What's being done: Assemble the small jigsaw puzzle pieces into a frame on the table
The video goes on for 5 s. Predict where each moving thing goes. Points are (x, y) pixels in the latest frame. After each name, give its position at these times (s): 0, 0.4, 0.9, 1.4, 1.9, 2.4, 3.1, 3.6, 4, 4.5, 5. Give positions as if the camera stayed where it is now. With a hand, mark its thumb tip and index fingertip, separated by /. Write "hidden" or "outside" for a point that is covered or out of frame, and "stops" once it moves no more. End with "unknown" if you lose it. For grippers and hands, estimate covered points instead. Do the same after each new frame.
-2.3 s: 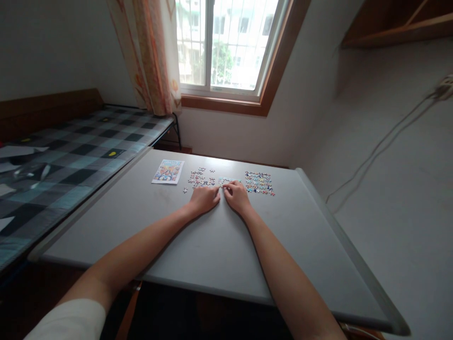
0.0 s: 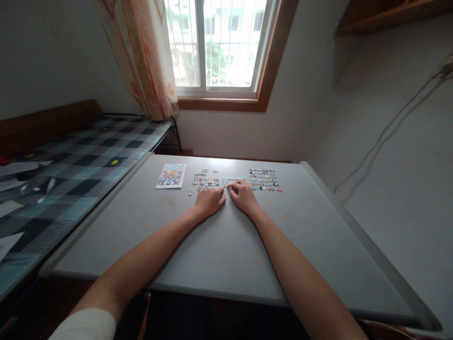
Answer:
small jigsaw puzzle piece: hidden hidden hidden (196, 178) (196, 178) (196, 178) (194, 178) (191, 178) (191, 177) (225, 185) (228, 185)
left hand: (224, 195)/(223, 192) (224, 195)/(223, 191) (226, 196)/(224, 192) (227, 198)/(225, 195) (227, 199)/(225, 195) (196, 176)/(197, 173) (193, 177)/(194, 179) (190, 178)/(191, 178) (190, 177)/(189, 176) (227, 188)/(224, 189) (223, 190)/(224, 187)

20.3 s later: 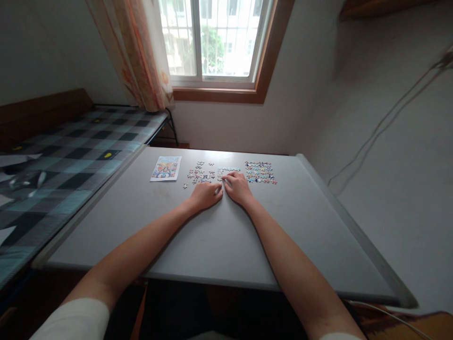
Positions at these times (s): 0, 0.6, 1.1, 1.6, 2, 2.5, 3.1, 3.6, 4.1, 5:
small jigsaw puzzle piece: (192, 171) (192, 171) (192, 171) (193, 171) (194, 172) (194, 172) (195, 172) (198, 170) (221, 186) (221, 187)
left hand: (222, 191)/(220, 191) (222, 191)/(220, 190) (215, 181)/(216, 179) (196, 173)/(197, 170) (194, 172)/(194, 170) (193, 171)/(194, 169) (193, 172)/(195, 170) (198, 172)/(201, 168) (217, 189)/(222, 185) (219, 189)/(222, 188)

